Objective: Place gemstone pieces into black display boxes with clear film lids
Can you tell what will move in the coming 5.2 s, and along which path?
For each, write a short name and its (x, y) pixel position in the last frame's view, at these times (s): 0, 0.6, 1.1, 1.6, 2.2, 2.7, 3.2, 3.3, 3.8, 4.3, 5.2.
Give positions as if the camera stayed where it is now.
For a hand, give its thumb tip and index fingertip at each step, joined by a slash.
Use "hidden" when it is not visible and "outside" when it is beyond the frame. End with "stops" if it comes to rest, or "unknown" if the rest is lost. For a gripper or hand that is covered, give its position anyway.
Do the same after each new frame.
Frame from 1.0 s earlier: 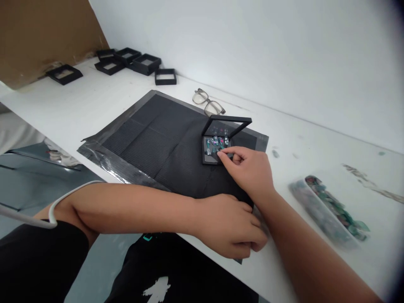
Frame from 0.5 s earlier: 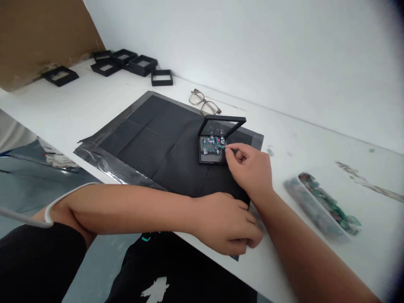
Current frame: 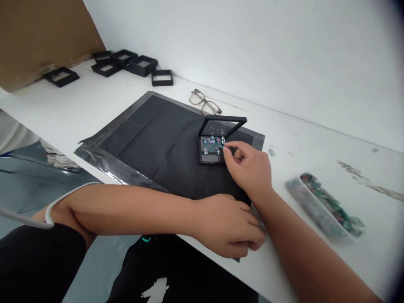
left hand: (245, 246)/(250, 246) (246, 246)/(251, 246) (245, 246)/(250, 246) (246, 246)/(250, 245) (244, 244)/(250, 245) (260, 260)/(270, 268) (273, 273)/(272, 261) (274, 273)/(274, 260) (270, 266)/(282, 254) stops
right hand: (226, 150)/(223, 149) (224, 152)/(226, 154) (228, 146)/(232, 158) (227, 144)/(227, 155) unknown

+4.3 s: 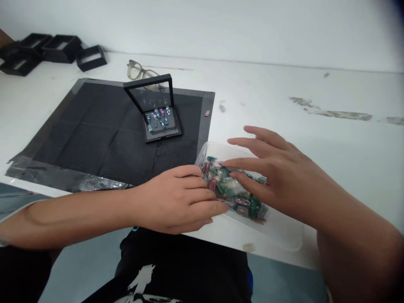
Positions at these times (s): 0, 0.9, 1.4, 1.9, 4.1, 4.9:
blue-green gemstone piece: hidden (227, 169) (313, 158) hidden (280, 180) (259, 139)
left hand: (213, 220)/(224, 207) (213, 221)/(225, 207) (213, 222)/(226, 207) (212, 221)/(226, 206) (213, 227)/(226, 216) (154, 101)/(162, 86)
right hand: (236, 170)/(225, 168) (240, 167)/(230, 171) (293, 151)/(283, 166) unknown

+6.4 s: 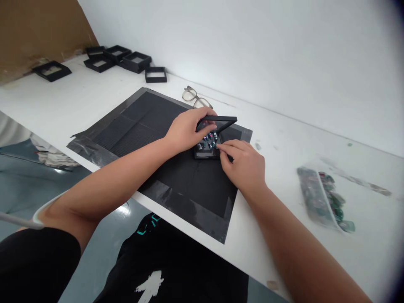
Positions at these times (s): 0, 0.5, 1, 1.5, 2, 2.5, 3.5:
black display box with gemstones: (210, 139) (210, 139) (210, 141) (209, 142) (208, 144) (210, 145) (211, 147)
left hand: (213, 125)/(215, 118) (212, 126)/(214, 122) (221, 123)/(215, 128) (223, 126)/(217, 129) (224, 132)/(218, 132) (227, 135)/(219, 141) (210, 160)/(221, 141)
right hand: (223, 149)/(215, 146) (220, 148)/(216, 145) (225, 142)/(222, 145) (219, 145)/(214, 145) (219, 144)/(217, 149) (218, 142)/(219, 149) (222, 152)/(219, 152)

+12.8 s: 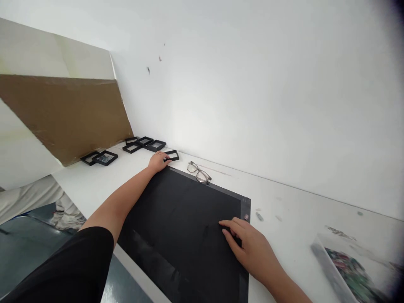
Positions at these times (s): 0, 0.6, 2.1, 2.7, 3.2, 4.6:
empty black display box: (171, 156) (261, 239) (262, 255) (265, 259) (267, 293) outside
left hand: (172, 159)/(171, 154) (269, 274)/(256, 254) outside/(262, 220) outside/(256, 222) outside/(303, 272) outside/(309, 281)
right hand: (226, 228)/(219, 226) (262, 250)/(250, 255) (280, 282)/(266, 292) (272, 267)/(276, 276) (289, 287)/(281, 302) outside

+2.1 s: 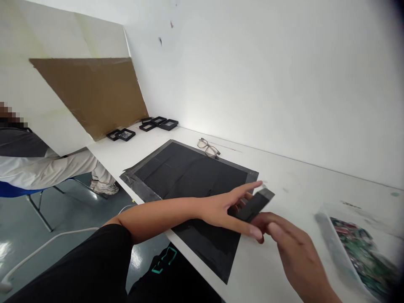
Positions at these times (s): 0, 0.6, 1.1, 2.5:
empty black display box: (254, 205) (257, 209) (249, 223) (254, 235)
left hand: (259, 241)/(262, 181) (263, 243)/(256, 184) (236, 280)/(284, 207) (238, 286)/(287, 214)
right hand: (264, 220)/(253, 230) (261, 213)/(266, 222) (270, 219)/(261, 230) (263, 234)/(252, 246)

